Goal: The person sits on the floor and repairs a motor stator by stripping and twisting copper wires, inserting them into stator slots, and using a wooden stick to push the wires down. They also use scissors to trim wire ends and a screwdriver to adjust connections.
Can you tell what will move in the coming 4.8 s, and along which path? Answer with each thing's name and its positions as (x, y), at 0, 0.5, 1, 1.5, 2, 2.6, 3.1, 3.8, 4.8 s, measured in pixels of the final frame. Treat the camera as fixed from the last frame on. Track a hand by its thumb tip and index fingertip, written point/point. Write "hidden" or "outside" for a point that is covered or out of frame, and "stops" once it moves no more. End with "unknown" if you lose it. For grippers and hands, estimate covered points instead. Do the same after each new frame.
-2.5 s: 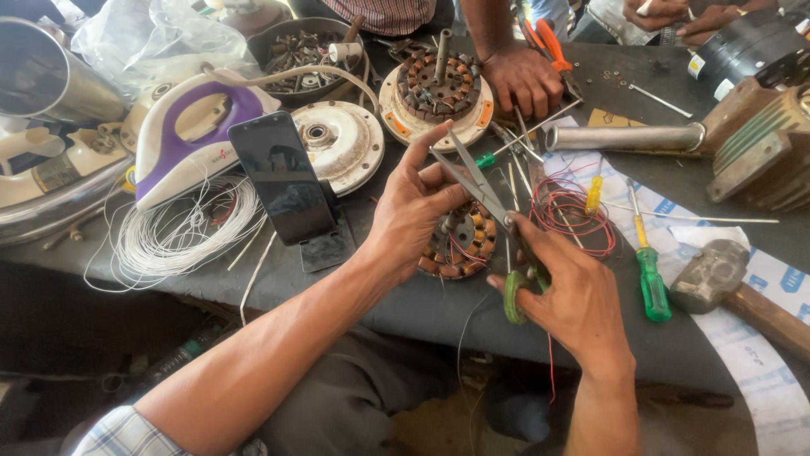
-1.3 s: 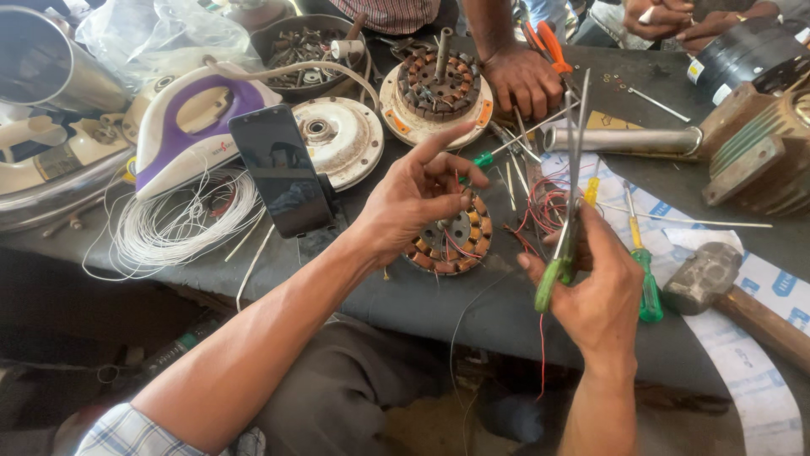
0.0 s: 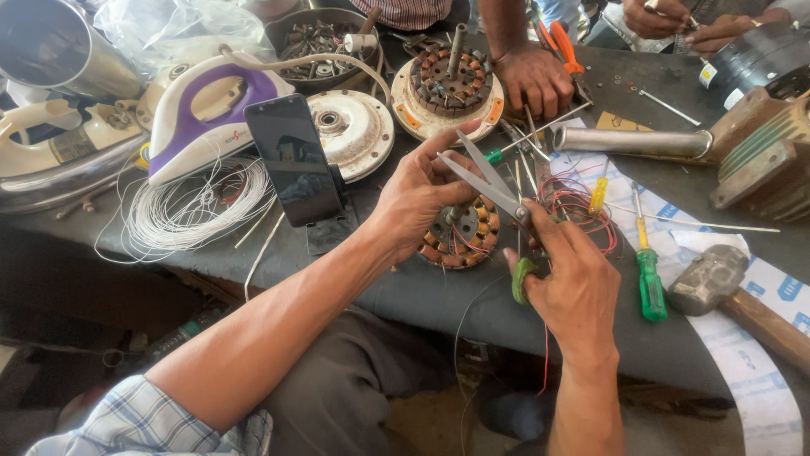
green-handled scissors: (519, 213) (519, 213) (519, 215) (576, 212) (558, 222) (549, 199) stops
left hand: (479, 194)/(479, 123) (479, 189)/(470, 123) (478, 191)/(466, 121) (479, 194)/(474, 125) (465, 202)/(476, 130) (462, 214)/(477, 135) (449, 220)/(474, 136) (443, 215)/(476, 135) (440, 214)/(473, 134)
right hand: (507, 257)/(528, 202) (511, 256)/(527, 202) (525, 254)/(534, 203) (541, 255)/(613, 189) (572, 240)/(573, 207) (496, 225)/(494, 210) (500, 233)/(496, 216) (497, 241)/(492, 222) (499, 239)/(495, 223)

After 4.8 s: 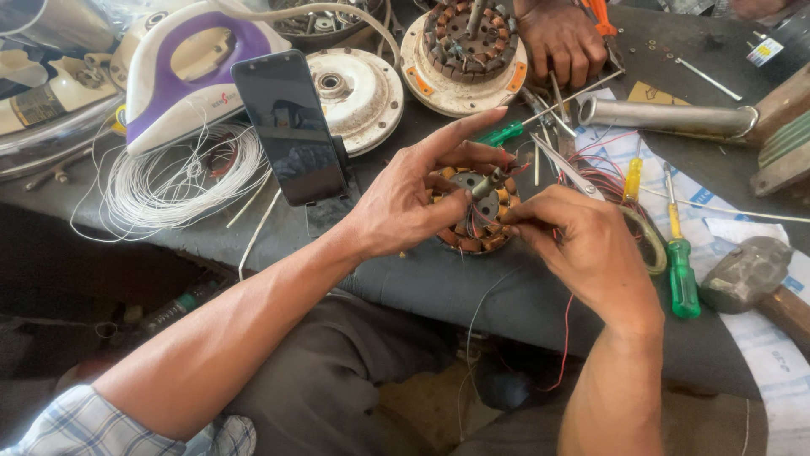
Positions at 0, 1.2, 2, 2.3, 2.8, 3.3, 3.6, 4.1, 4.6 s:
right hand: (517, 230)/(514, 212) (520, 236)/(511, 216) (517, 230)/(511, 211) (516, 230)/(509, 210) (514, 229)/(508, 209) (516, 240)/(510, 214) (515, 241)/(505, 220) (521, 245)/(502, 220) (527, 247)/(513, 232)

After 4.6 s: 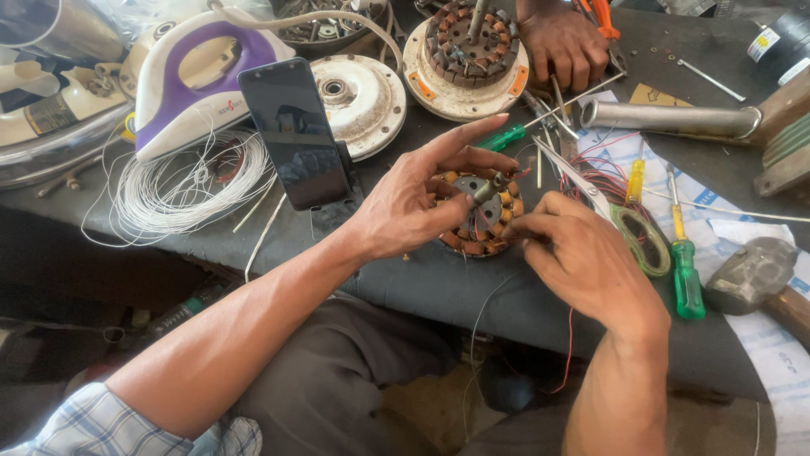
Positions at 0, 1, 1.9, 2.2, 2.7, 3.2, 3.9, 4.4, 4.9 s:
green-handled scissors: (600, 203) (600, 203) (600, 203) (600, 203) (600, 203) (600, 203) (600, 203) (605, 222) (688, 330)
short cream insulation sleeve: (539, 168) (539, 168) (539, 168) (539, 168) (539, 168) (528, 166) (497, 287) (412, 311) (419, 306)
left hand: (454, 205)/(502, 113) (456, 205)/(502, 113) (455, 205)/(502, 114) (454, 206)/(502, 114) (451, 217)/(501, 118) (451, 236)/(501, 123) (472, 276)/(511, 249) (383, 289)/(407, 276) (400, 300)/(401, 279)
right hand: (528, 249)/(514, 234) (657, 231)/(661, 221) (523, 242)/(522, 229) (528, 245)/(540, 227) (576, 183)/(574, 168) (552, 183)/(552, 162) (563, 276)/(556, 245) (618, 259)/(624, 204) (695, 371)/(713, 308)

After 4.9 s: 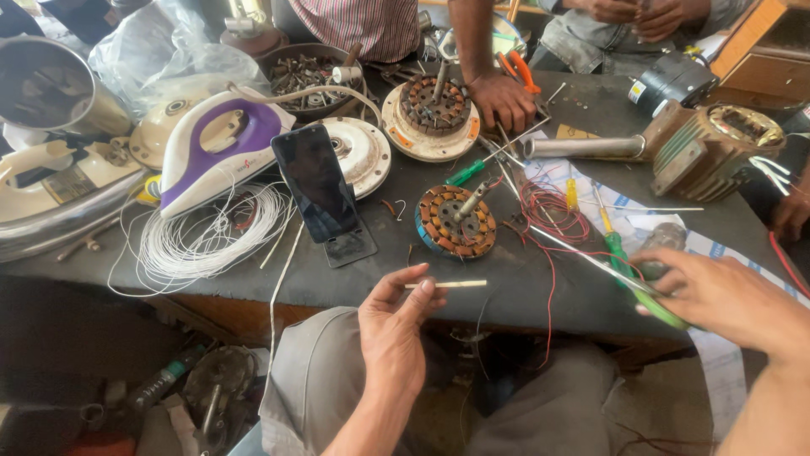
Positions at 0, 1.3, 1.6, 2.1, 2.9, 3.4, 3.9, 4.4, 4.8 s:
green-handled scissors: (626, 281) (691, 248) (689, 242) (680, 247) (746, 245) (592, 329) (493, 338) (474, 341) (475, 341)
short cream insulation sleeve: (447, 284) (478, 296) (483, 285) (489, 294) (501, 298) (493, 287) (489, 283) (475, 286) (472, 288)
left hand: (429, 284)/(426, 271) (442, 283)/(436, 261) (448, 284)/(446, 264) (456, 290)/(455, 273) (465, 293)/(467, 275) (457, 288)/(454, 268) (456, 287)/(447, 264) (444, 277)/(459, 248) (427, 275)/(461, 256)
right hand: (637, 309)/(639, 266) (722, 298)/(677, 248) (705, 290)/(656, 244) (628, 301)/(671, 226) (693, 299)/(739, 238) (592, 407)/(577, 322) (479, 413)/(481, 334) (466, 414)/(466, 346) (487, 409)/(459, 356)

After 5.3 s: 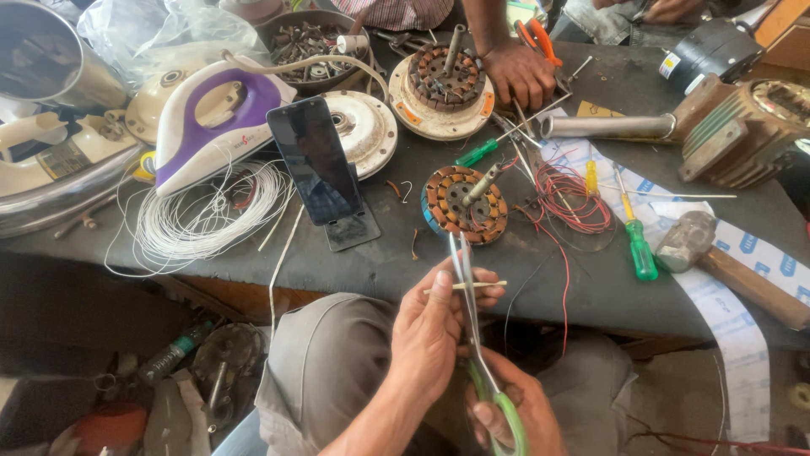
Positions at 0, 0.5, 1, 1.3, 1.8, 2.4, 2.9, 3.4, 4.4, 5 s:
green-handled scissors: (477, 351) (492, 355) (556, 338) (623, 230) (569, 163) stops
short cream insulation sleeve: (472, 285) (484, 291) (523, 279) hidden hidden hidden (630, 180) (632, 180) hidden hidden
left hand: (441, 270)/(471, 252) (456, 276)/(483, 257) (504, 268)/(517, 243) (571, 236)/(572, 213) (571, 203)/(576, 199) (583, 190)/(594, 181) (595, 184)/(593, 171) (589, 209)/(573, 164) (503, 162)/(516, 126) (488, 181)/(506, 146)
right hand: (480, 408)/(460, 351) (482, 417)/(479, 355) (524, 392)/(552, 326) (603, 286)/(626, 224) (574, 224)/(556, 192) (593, 205)/(590, 174) (626, 183)/(634, 153) (627, 184)/(633, 153) (562, 190)/(558, 180) (527, 214)/(522, 187)

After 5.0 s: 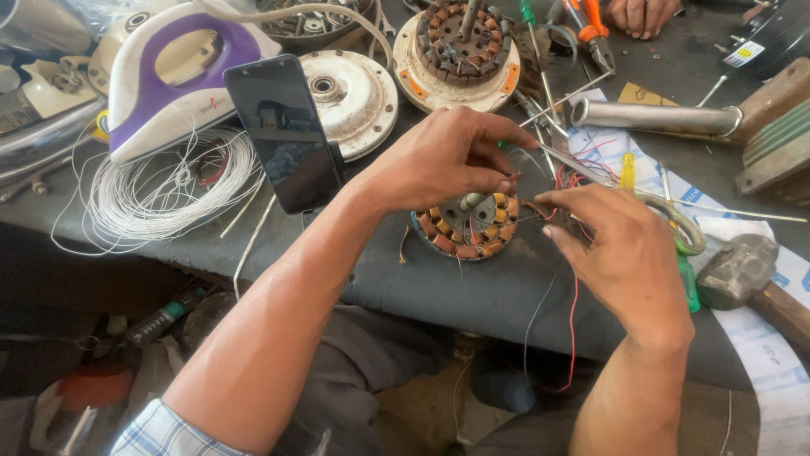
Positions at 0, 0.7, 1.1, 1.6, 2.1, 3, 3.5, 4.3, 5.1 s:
short cream insulation sleeve: hidden (578, 216) (603, 185) (578, 197) (570, 198) (560, 200) (543, 200) (520, 208) (518, 207)
left hand: (501, 185)/(532, 141) (513, 219)/(540, 188) (515, 203)/(557, 164) (515, 203)/(557, 159) (517, 204)/(558, 161) (512, 206)/(557, 160) (499, 217)/(544, 159) (487, 210)/(543, 152) (505, 215)/(548, 149)
right hand: (547, 232)/(545, 197) (541, 210)/(557, 199) (585, 191)/(579, 174) (585, 198)/(581, 187) (574, 198)/(573, 187) (552, 206)/(561, 189) (537, 206)/(542, 188) (508, 215)/(521, 199) (543, 208)/(546, 189)

